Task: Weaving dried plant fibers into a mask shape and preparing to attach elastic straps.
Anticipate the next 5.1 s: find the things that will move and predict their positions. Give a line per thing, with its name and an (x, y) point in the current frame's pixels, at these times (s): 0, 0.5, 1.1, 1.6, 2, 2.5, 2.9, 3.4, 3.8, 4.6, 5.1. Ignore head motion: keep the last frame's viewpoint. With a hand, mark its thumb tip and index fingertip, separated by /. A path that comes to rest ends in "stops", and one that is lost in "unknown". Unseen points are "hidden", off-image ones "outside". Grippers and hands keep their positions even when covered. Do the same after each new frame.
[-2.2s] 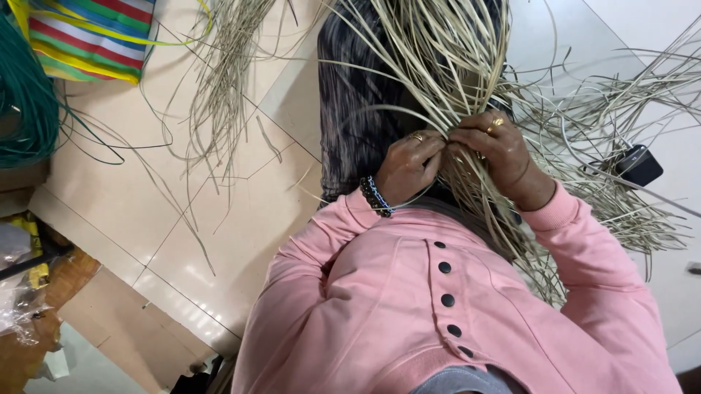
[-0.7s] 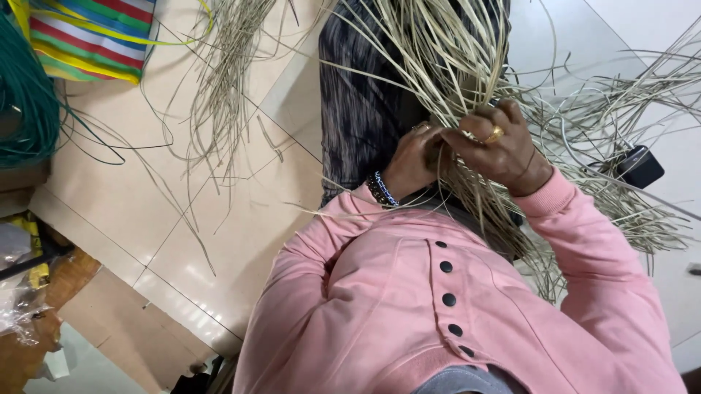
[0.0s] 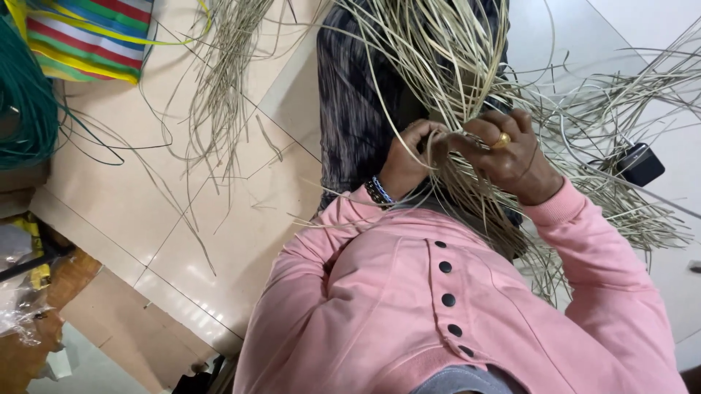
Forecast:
left hand: (443, 138)/(449, 136) (442, 135)/(447, 133) (446, 138)/(450, 137) (455, 148)/(453, 133) (453, 139)/(452, 132) (450, 138)/(448, 126) (452, 137)/(450, 128) (452, 147)/(449, 133) (424, 110)/(431, 116) (447, 108)/(446, 111) (444, 111)/(439, 109)
right hand: (458, 140)/(453, 141) (450, 145)/(452, 142) (458, 144)/(455, 150) (443, 130)/(447, 124) (452, 129)/(457, 136) (448, 138)/(458, 139) (465, 142)/(456, 138) (459, 128)/(457, 115) (448, 165)/(450, 136) (420, 165)/(431, 159) (533, 239)/(539, 219)

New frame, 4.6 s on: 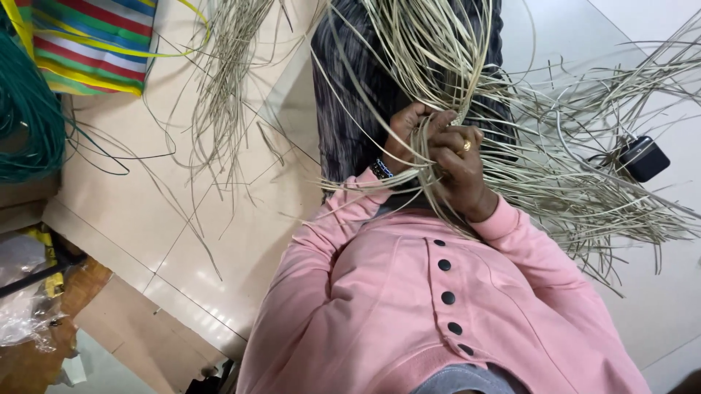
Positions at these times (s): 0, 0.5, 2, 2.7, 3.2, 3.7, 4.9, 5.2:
partly woven fiber mask with long loose strands: (449, 101) (447, 109) (444, 106) (444, 111) (457, 113) (440, 119) (441, 112) (444, 111)
left hand: (439, 109)/(438, 112) (436, 112)/(431, 110) (451, 123)/(434, 135) (438, 131)/(437, 125) (458, 137)/(458, 122) (443, 139)/(440, 102) (423, 141)/(409, 144) (428, 135)/(421, 143)
right hand: (415, 167)/(425, 160) (534, 235)/(539, 215) (457, 130)/(445, 119) (399, 192)/(400, 190) (353, 225)/(350, 205) (422, 180)/(452, 158) (437, 145)/(444, 151) (445, 141)/(450, 150)

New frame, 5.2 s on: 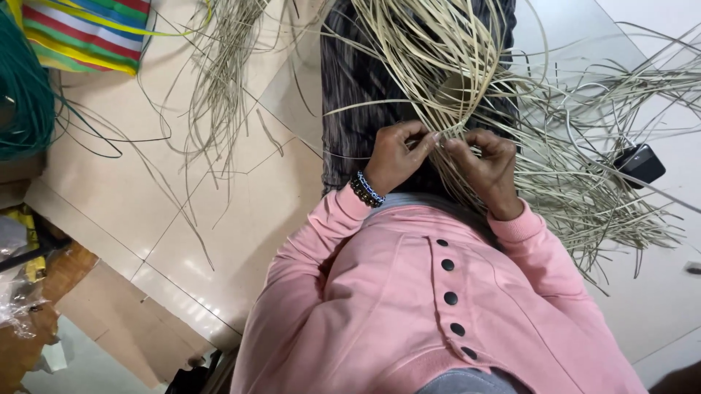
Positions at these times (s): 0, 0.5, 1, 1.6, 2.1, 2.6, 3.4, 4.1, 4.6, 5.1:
left hand: (436, 133)/(428, 141) (440, 137)/(440, 136) (444, 146)/(445, 145) (445, 141)/(445, 140) (441, 140)/(441, 141) (441, 145)/(445, 141) (450, 144)/(448, 135) (452, 148)/(454, 136) (444, 140)/(448, 135) (442, 144)/(448, 138)
right hand: (452, 140)/(456, 149) (467, 137)/(460, 133) (451, 137)/(447, 130) (458, 169)/(448, 154) (456, 160)/(450, 155) (452, 152)/(451, 145) (451, 138)/(452, 135) (461, 145)/(454, 137) (456, 156)/(451, 154) (452, 138)/(452, 132)

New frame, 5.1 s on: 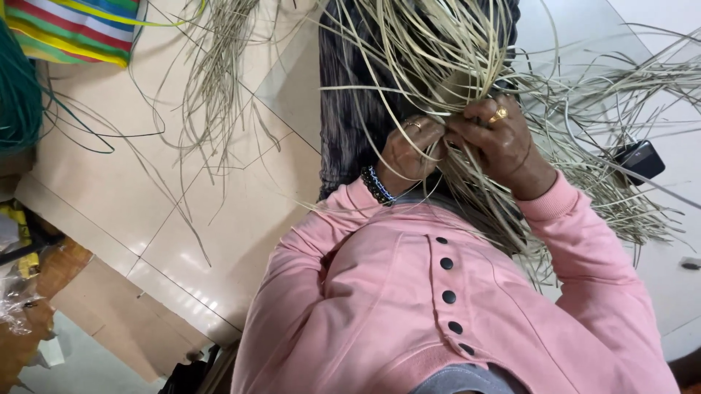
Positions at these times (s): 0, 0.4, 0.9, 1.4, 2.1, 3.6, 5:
left hand: (443, 139)/(448, 133) (444, 131)/(452, 129) (446, 139)/(450, 132) (449, 134)/(450, 126) (447, 134)/(448, 124) (443, 132)/(440, 117) (447, 106)/(436, 110)
right hand: (453, 133)/(453, 127) (459, 140)/(458, 144) (452, 133)/(451, 126) (458, 127)/(459, 129) (447, 126)/(446, 111) (446, 116)/(449, 115) (446, 199)/(451, 183)

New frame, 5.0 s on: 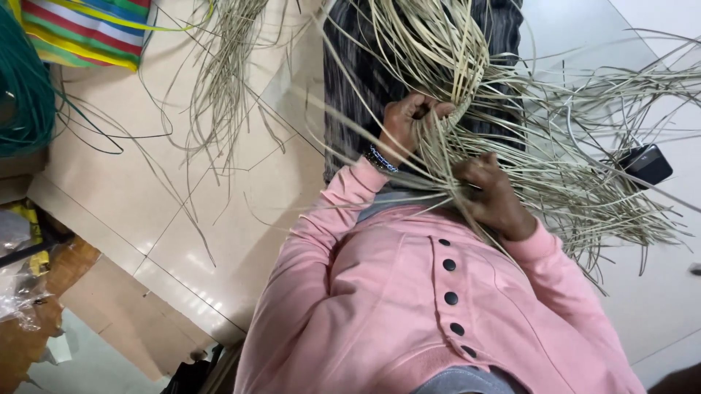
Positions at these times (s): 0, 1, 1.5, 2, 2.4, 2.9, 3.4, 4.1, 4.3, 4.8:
partly woven fiber mask with long loose strands: (451, 107) (444, 112) (438, 108) (440, 108) (430, 102) stops
small bundle of thin dried fibers: (227, 63) (227, 63) (227, 63) (213, 50) (228, 46) (272, 46) (295, 45) stops
left hand: (447, 106)/(436, 110) (448, 123)/(434, 110) (424, 67)/(420, 72) (217, 40)/(159, 33) (230, 83)/(208, 75) (288, 78)/(290, 79) (306, 76)/(309, 86) (308, 76)/(314, 76) stops
right hand: (447, 199)/(453, 184) (503, 148)/(500, 143) (432, 161)/(423, 143) (447, 152)/(447, 151) (537, 120)/(545, 109) (365, 149)/(351, 130) (317, 133)/(301, 124) (316, 131)/(304, 124) (318, 131)/(305, 121) (319, 126)/(308, 119)

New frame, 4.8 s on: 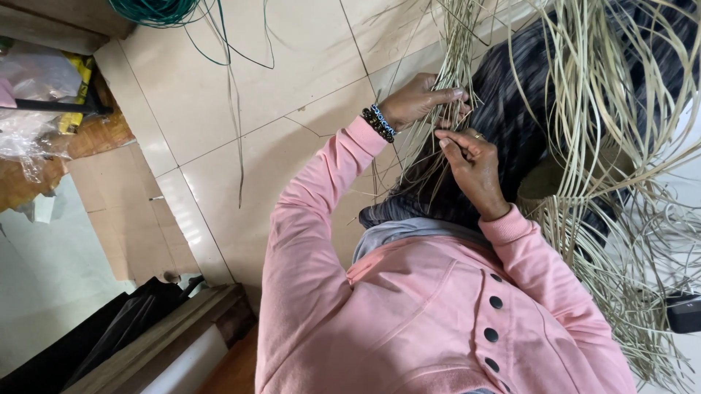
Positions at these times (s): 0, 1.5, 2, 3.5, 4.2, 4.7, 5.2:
small bundle of thin dried fibers: (455, 63) (455, 60) (456, 68) (449, 60) (453, 46) (449, 53) (441, 64)
left hand: (461, 95)/(462, 102) (474, 103)/(439, 88) (471, 96)/(445, 90) (408, 92)/(427, 95) (407, 96)/(423, 91) (330, 41)/(332, 37) (401, 73)/(403, 94)

